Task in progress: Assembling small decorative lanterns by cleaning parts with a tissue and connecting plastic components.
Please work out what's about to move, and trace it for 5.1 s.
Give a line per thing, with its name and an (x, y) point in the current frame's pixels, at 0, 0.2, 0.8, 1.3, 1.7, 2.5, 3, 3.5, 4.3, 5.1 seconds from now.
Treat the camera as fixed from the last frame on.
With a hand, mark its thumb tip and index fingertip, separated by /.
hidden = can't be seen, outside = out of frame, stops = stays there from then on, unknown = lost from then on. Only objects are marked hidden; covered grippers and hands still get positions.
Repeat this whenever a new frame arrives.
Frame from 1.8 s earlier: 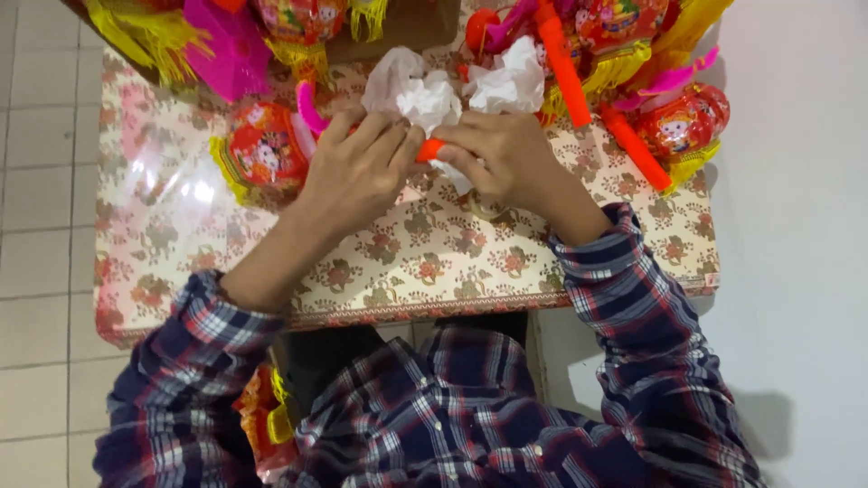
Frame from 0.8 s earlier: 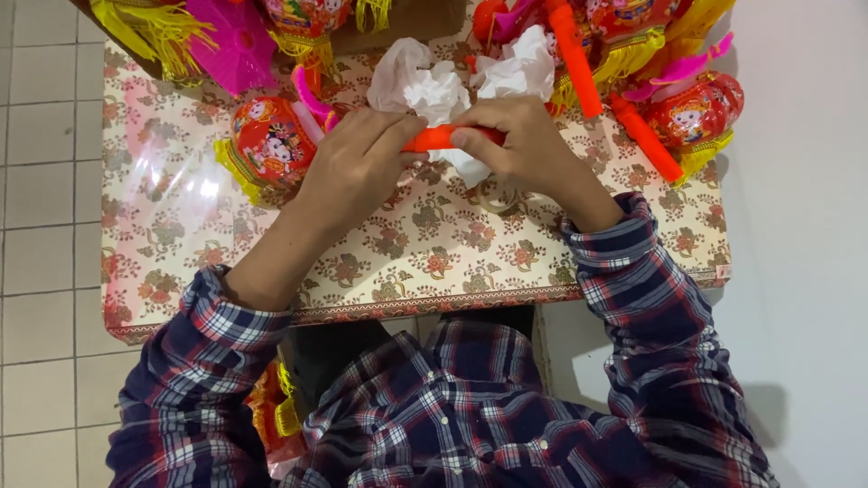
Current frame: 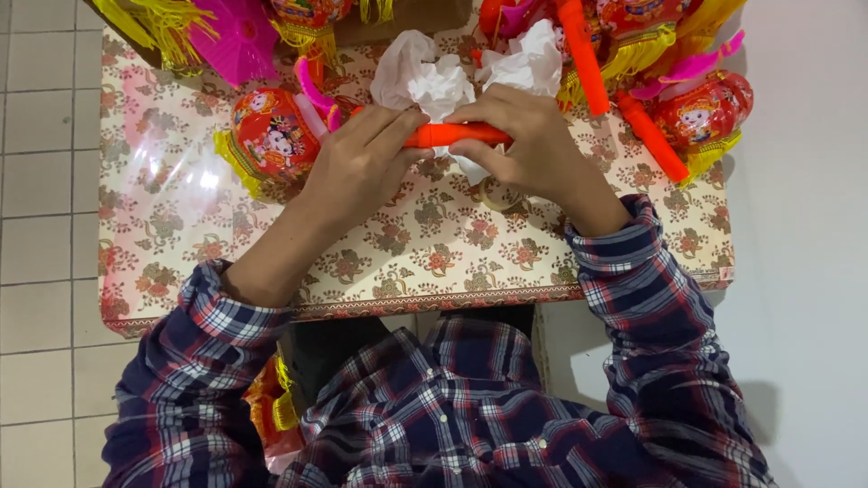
orange plastic handle tube: (461, 134) (459, 134) (464, 130) (457, 137) (463, 132) (467, 124) (445, 143) (436, 153) (428, 147) (452, 146)
pair of blue and white batteries: hidden hidden hidden hidden hidden hidden (452, 130) (452, 141) (497, 194) (485, 189)
left hand: (425, 140)/(422, 119) (422, 139)/(421, 119) (419, 136)/(418, 117) (420, 139)/(420, 118) (419, 139)/(416, 115) (412, 132)/(409, 112) (448, 164)/(425, 140) (437, 162)/(423, 152) (433, 164)/(411, 150) (450, 162)/(419, 113)
right hand: (449, 146)/(451, 119) (454, 132)/(458, 118) (454, 141)/(454, 114) (455, 132)/(450, 126) (450, 147)/(457, 114) (456, 133)/(452, 101) (450, 151)/(452, 114) (452, 146)/(451, 129) (495, 200)/(491, 181) (512, 122)/(484, 125)

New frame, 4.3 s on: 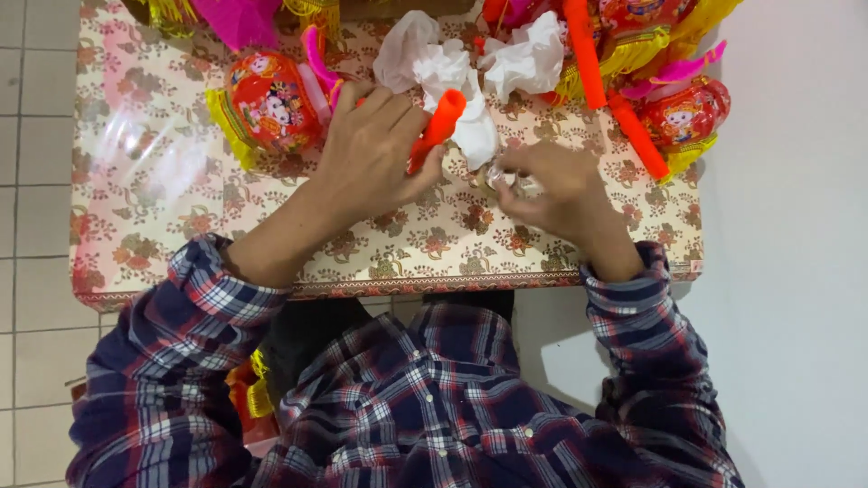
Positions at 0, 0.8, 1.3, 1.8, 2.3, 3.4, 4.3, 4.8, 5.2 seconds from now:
orange plastic handle tube: (437, 127) (459, 128) (457, 130) (440, 63) (442, 68) (579, 46) (476, 123) (484, 102) (484, 105)
pair of blue and white batteries: (500, 178) (491, 172) (492, 177) (519, 172) (504, 179) (495, 176) stops
left hand: (440, 145)/(419, 129) (456, 144)/(430, 92) (448, 135)/(439, 118) (401, 100)/(385, 82) (408, 103)/(389, 92) (445, 152)/(426, 120) (448, 139)/(437, 108) (431, 117)/(413, 99) (439, 130)/(421, 105)
right hand: (497, 185)/(494, 165) (519, 109)/(490, 109) (518, 118)/(490, 112) (522, 176)/(527, 168) (498, 200)/(501, 175) (599, 58)/(563, 22) (468, 114)/(463, 106) (494, 111)/(500, 86) (532, 84)/(506, 102)

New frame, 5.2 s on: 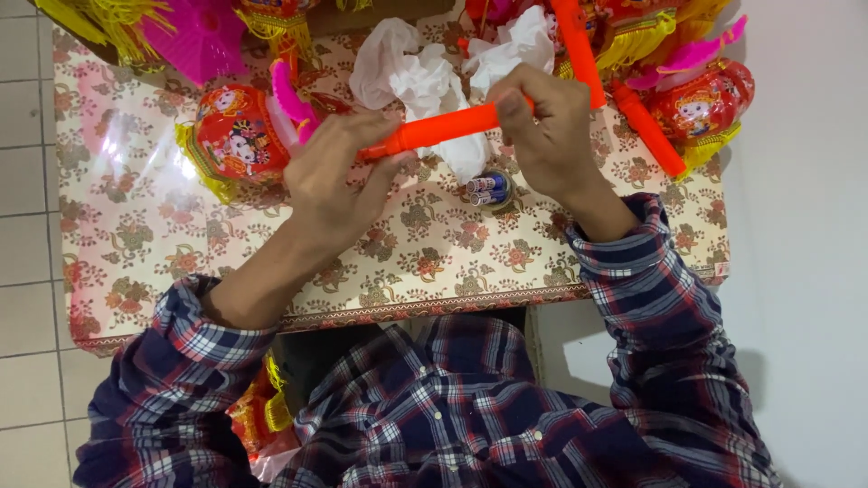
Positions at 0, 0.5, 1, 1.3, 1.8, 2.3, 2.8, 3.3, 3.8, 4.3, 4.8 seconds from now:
red lantern with pink roof and yellow fringe: (240, 133) (240, 133) (240, 133) (240, 133) (240, 133) (240, 133) (276, 125) (230, 128) (409, 79) (338, 26) (313, 52)
orange plastic handle tube: (461, 123) (459, 122) (458, 121) (460, 114) (458, 124) (445, 154) (452, 158) (465, 122) (506, 20) (435, 30) (393, 73)
crumpled white tissue: (430, 84) (430, 84) (430, 84) (430, 84) (430, 84) (430, 84) (430, 84) (430, 84) (430, 84) (430, 84) (440, 120)
left hand: (414, 153)/(392, 130) (413, 155)/(390, 130) (416, 154)/(389, 128) (409, 158)/(385, 127) (415, 158)/(391, 127) (414, 152)/(403, 147) (320, 168)/(307, 55) (286, 193)/(206, 98) (392, 103)/(421, 66) (274, 41)/outside (236, 71)/(349, 5)
right hand: (509, 100)/(489, 115) (516, 89)/(501, 125) (520, 89)/(511, 98) (508, 95)/(504, 69) (491, 107)/(479, 104) (463, 136)/(491, 167) (468, 137)/(495, 177) (489, 146)/(483, 171) (506, 115)/(516, 73) (508, 44)/outside (447, 140)/(430, 117)

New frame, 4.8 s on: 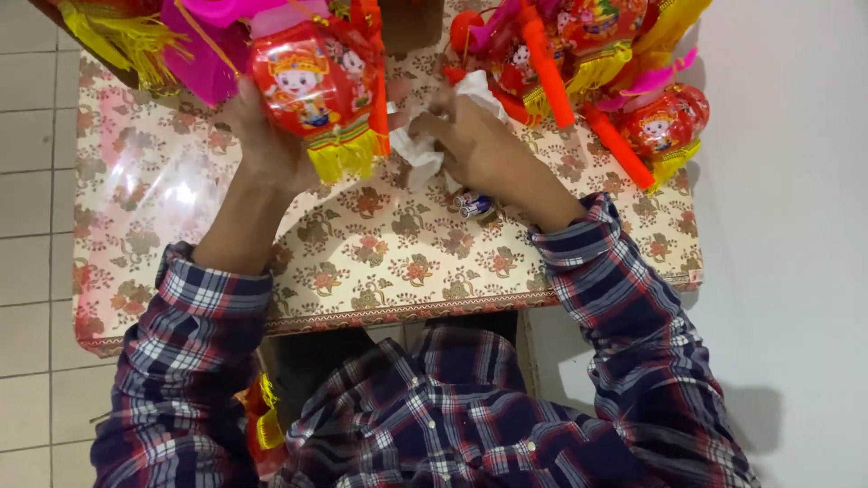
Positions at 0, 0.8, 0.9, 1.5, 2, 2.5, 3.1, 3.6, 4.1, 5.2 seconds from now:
red lantern with pink roof and yellow fringe: (312, 79) (418, 138) (415, 137) (385, 108) (389, 113) (373, 112) (395, 128) (405, 118) (421, 120) (417, 136)
crumpled white tissue: (427, 140) (507, 80) (499, 96) (548, 125) (563, 198) (428, 100) (470, 104) (471, 99) (530, 73) (487, 101)
left hand: (244, 89)/(341, 37) (421, 161)/(411, 87) (422, 157)/(406, 84) (381, 112)/(339, 55) (383, 119)/(347, 62) (351, 141)/(335, 64) (398, 170)/(380, 72) (406, 162)/(382, 63) (424, 163)/(405, 96) (423, 193)/(408, 94)
right hand: (431, 155)/(416, 135) (476, 98)/(469, 57) (466, 98)/(467, 63) (515, 133)/(538, 104) (530, 188)/(552, 175) (409, 109)/(407, 59) (458, 95)/(463, 55) (470, 96)/(465, 70) (578, 38)/(520, 31) (485, 104)/(475, 98)

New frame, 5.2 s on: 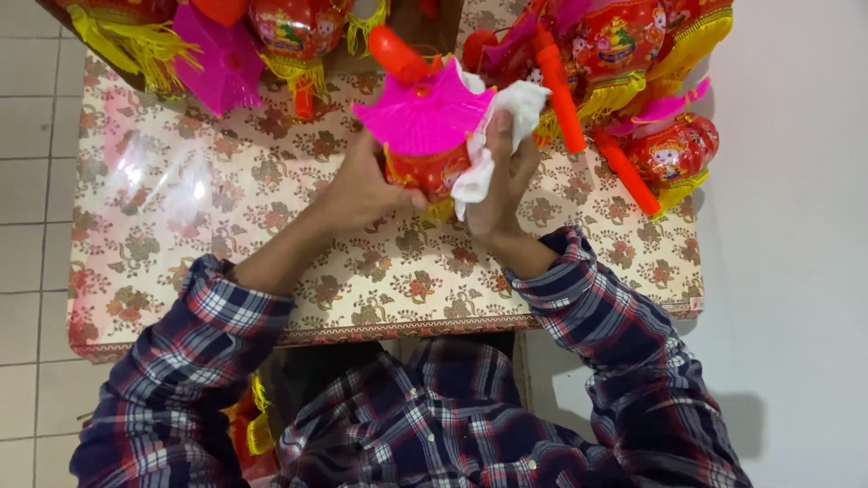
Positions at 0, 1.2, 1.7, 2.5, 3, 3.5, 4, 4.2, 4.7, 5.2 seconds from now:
red lantern with pink roof and yellow fringe: (429, 160) (430, 151) (425, 146) (443, 128) (430, 133) (412, 120) (425, 132) (407, 136) (386, 114) (387, 107)
orange plastic handle tube: hidden hidden hidden (366, 124) (380, 159) (362, 164) (366, 148) (344, 149) (316, 133) (303, 89)
crumpled white tissue: (499, 125) (504, 109) (504, 109) (521, 95) (500, 97) (488, 114) (492, 98) (483, 112) (452, 144) (438, 206)
left hand: (431, 217)/(421, 116) (427, 192)/(421, 145) (428, 180)/(422, 146) (398, 130)/(401, 110) (405, 151)/(410, 122) (369, 114)/(394, 102) (382, 122)/(395, 115) (344, 121)/(361, 137) (321, 88)/(354, 72) (334, 100)/(336, 46)
right hand: (499, 132)/(488, 124) (495, 119)/(492, 85) (484, 112)/(479, 99) (507, 105)/(529, 65) (496, 122)/(500, 74) (481, 140)/(453, 106) (486, 100)/(460, 117) (474, 115)/(444, 130) (456, 110)/(467, 164) (394, 169)/(449, 55)

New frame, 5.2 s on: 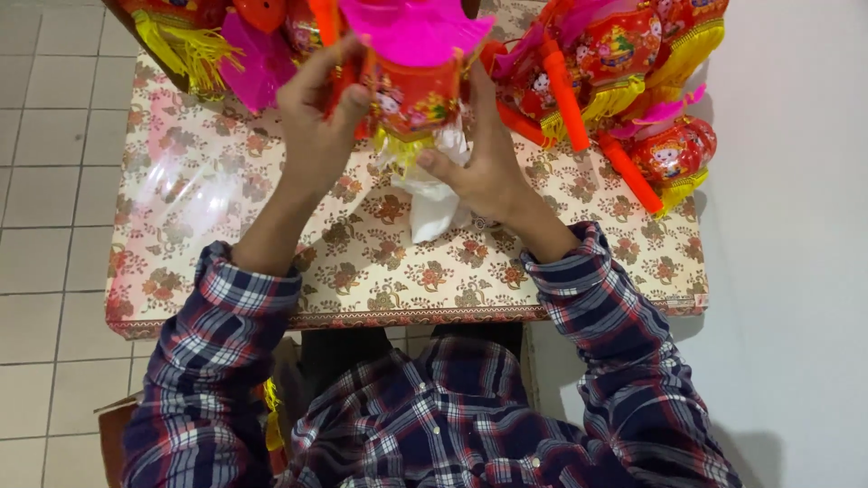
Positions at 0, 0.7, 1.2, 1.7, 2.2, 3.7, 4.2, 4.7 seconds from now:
red lantern with pink roof and yellow fringe: (411, 89) (633, 62) (727, 81) (706, 111) (689, 132) (670, 134) stops
orange plastic handle tube: (339, 75) (536, 78) (640, 115) (619, 127) (607, 144) (615, 137) stops
red lantern with pink roof and yellow fringe: (301, 24) (301, 24) (301, 24) (301, 24) (301, 24) hidden (336, 30) (361, 60)
left hand: (363, 87)/(365, 43) (568, 75)/(542, 26) (692, 129)/(680, 76) (646, 143)/(657, 94) (618, 155)/(631, 118) (461, 95)/(461, 92) (376, 37)/outside (352, 40)/outside
right hand: (414, 151)/(464, 52) (656, 115)/(728, 59) (768, 121)/(774, 94) (762, 141)/(774, 111) (731, 153)/(756, 116) (518, 117)/(525, 103) (438, 109)/(446, 95) (446, 106)/(454, 86)

